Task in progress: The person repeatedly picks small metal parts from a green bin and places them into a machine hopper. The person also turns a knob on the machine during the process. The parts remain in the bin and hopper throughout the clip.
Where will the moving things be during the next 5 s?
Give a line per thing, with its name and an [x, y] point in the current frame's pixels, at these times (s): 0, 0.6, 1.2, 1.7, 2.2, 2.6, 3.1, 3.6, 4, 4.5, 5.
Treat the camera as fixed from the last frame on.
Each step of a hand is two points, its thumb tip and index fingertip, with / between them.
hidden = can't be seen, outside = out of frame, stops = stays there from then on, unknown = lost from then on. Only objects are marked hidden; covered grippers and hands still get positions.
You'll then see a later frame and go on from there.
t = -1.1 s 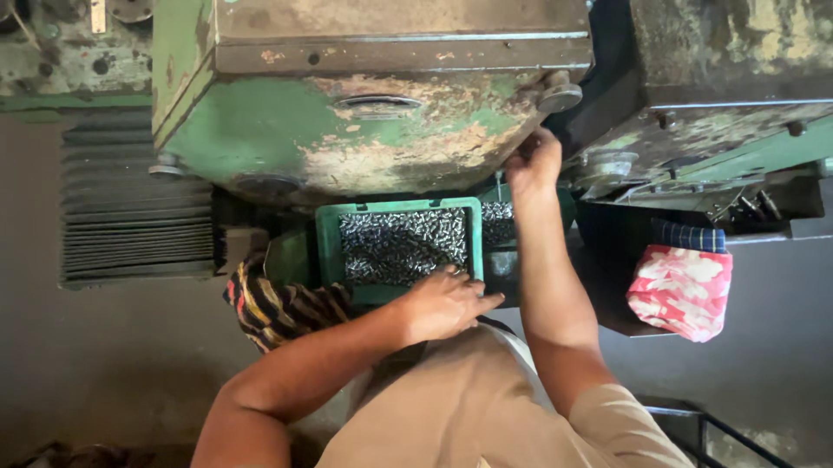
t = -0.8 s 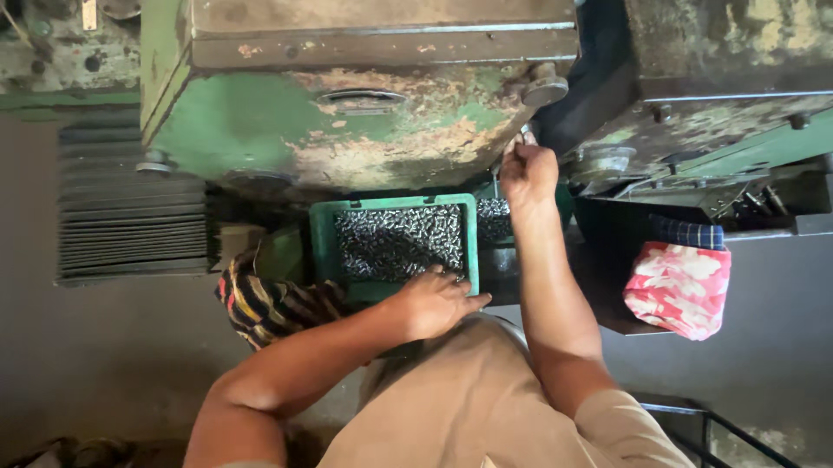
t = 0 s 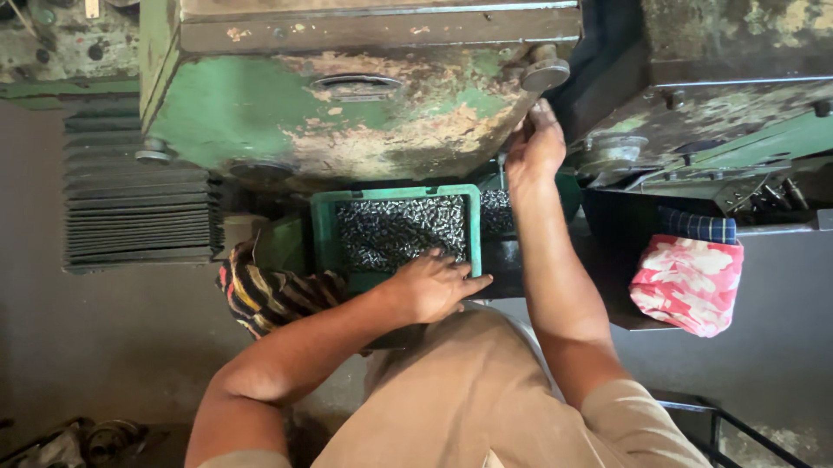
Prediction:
left hand: [459, 310]/[485, 279] [458, 297]/[481, 274] [458, 302]/[479, 273] [460, 301]/[481, 272] [460, 300]/[481, 272] [458, 295]/[480, 272] [454, 294]/[477, 271] [454, 298]/[477, 270] [455, 299]/[477, 270] [457, 305]/[479, 275] [460, 309]/[483, 279]
right hand: [540, 105]/[536, 100] [531, 100]/[530, 89] [536, 94]/[530, 83] [534, 94]/[529, 82] [536, 94]/[530, 83] [537, 110]/[532, 97] [541, 105]/[537, 92] [543, 102]/[541, 87] [538, 98]/[537, 86] [533, 104]/[532, 93] [531, 100]/[527, 90]

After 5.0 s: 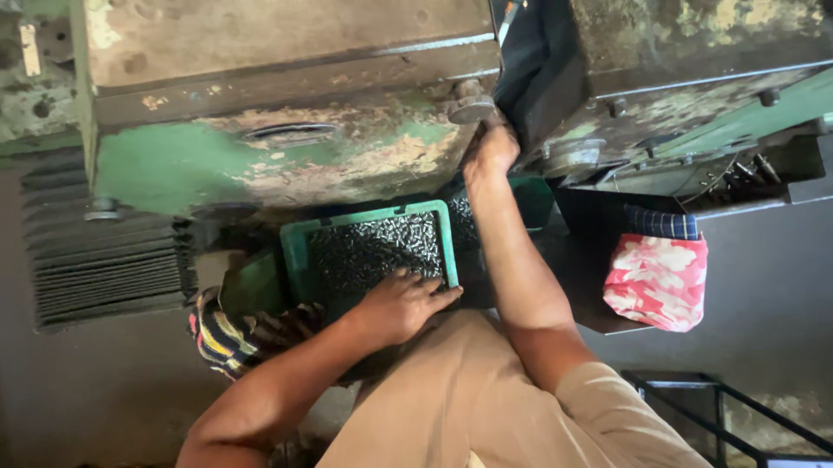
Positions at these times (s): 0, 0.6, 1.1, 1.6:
left hand: [435, 324]/[455, 291] [432, 314]/[453, 287] [428, 314]/[451, 288] [426, 308]/[451, 278]
right hand: [487, 108]/[482, 98] [487, 107]/[481, 98] [484, 110]/[480, 96] [475, 152]/[474, 147]

